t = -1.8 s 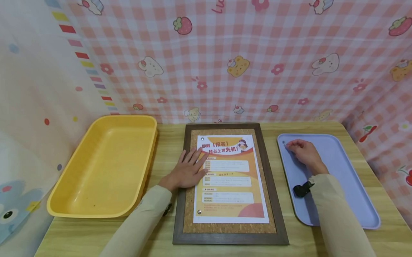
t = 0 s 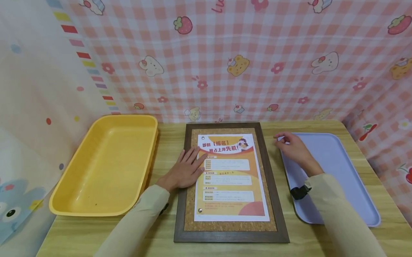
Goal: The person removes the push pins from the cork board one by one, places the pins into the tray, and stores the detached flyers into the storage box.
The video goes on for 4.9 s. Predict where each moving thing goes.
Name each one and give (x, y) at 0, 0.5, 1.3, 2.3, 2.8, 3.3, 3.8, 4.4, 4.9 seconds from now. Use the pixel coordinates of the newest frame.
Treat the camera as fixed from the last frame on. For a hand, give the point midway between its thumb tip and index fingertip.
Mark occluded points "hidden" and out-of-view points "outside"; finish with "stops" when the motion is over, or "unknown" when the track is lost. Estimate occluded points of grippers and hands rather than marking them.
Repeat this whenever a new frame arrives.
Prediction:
right hand: (270, 139) (251, 144) (225, 164) (208, 184) (206, 190) (203, 202) (199, 207) stops

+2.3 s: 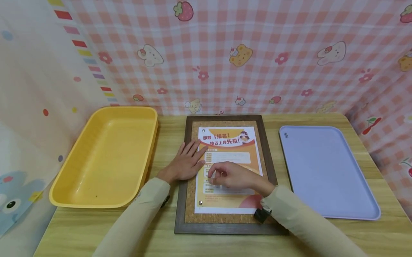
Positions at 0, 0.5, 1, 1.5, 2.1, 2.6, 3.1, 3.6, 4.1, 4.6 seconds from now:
right hand: (208, 178) (207, 184) (203, 195) (200, 200) stops

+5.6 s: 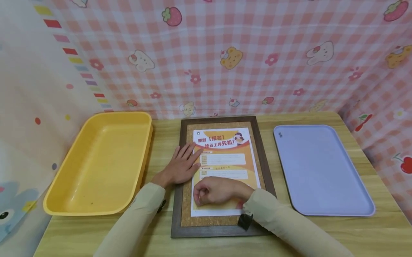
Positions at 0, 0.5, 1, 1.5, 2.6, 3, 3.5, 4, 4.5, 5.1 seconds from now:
small metal push pin: (198, 204) (202, 200) (207, 196) (209, 195) (224, 182) (232, 173) (241, 165) (252, 154) (262, 143) (272, 138)
right hand: (198, 199) (201, 195) (206, 191) (208, 190) (221, 180) (229, 171) (239, 162) (248, 151) (259, 142) (267, 137)

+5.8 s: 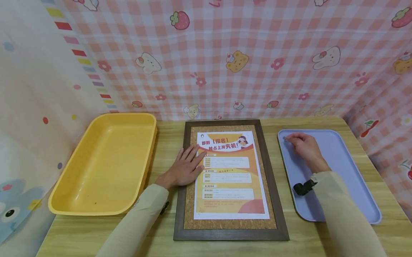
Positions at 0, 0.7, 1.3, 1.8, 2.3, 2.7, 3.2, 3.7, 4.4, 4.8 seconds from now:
right hand: (283, 137) (284, 138) (284, 140) (284, 140) (284, 140) (284, 139) (283, 134) (272, 131) (255, 129) (243, 130)

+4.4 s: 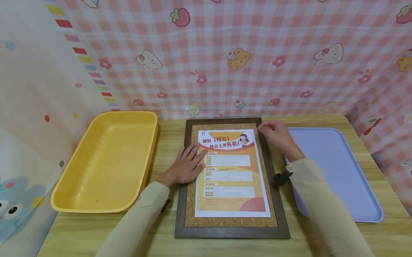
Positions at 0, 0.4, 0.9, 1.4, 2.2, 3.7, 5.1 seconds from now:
right hand: (256, 128) (245, 128) (231, 130) (219, 133) (204, 132) stops

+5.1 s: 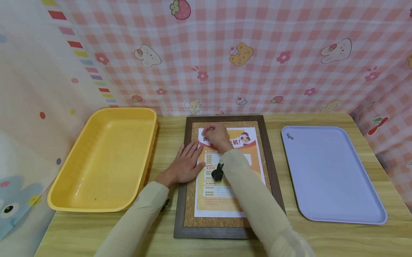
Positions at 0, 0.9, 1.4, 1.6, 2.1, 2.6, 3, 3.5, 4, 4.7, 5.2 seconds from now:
small metal push pin: (203, 133) (203, 133) (203, 134) (203, 134) (204, 132) (208, 133) (212, 132) (220, 131) (226, 132) (235, 134) (243, 136)
right hand: (203, 133) (202, 132) (203, 132) (203, 132) (204, 131) (207, 132) (211, 131) (218, 130) (225, 130) (233, 132) (241, 134)

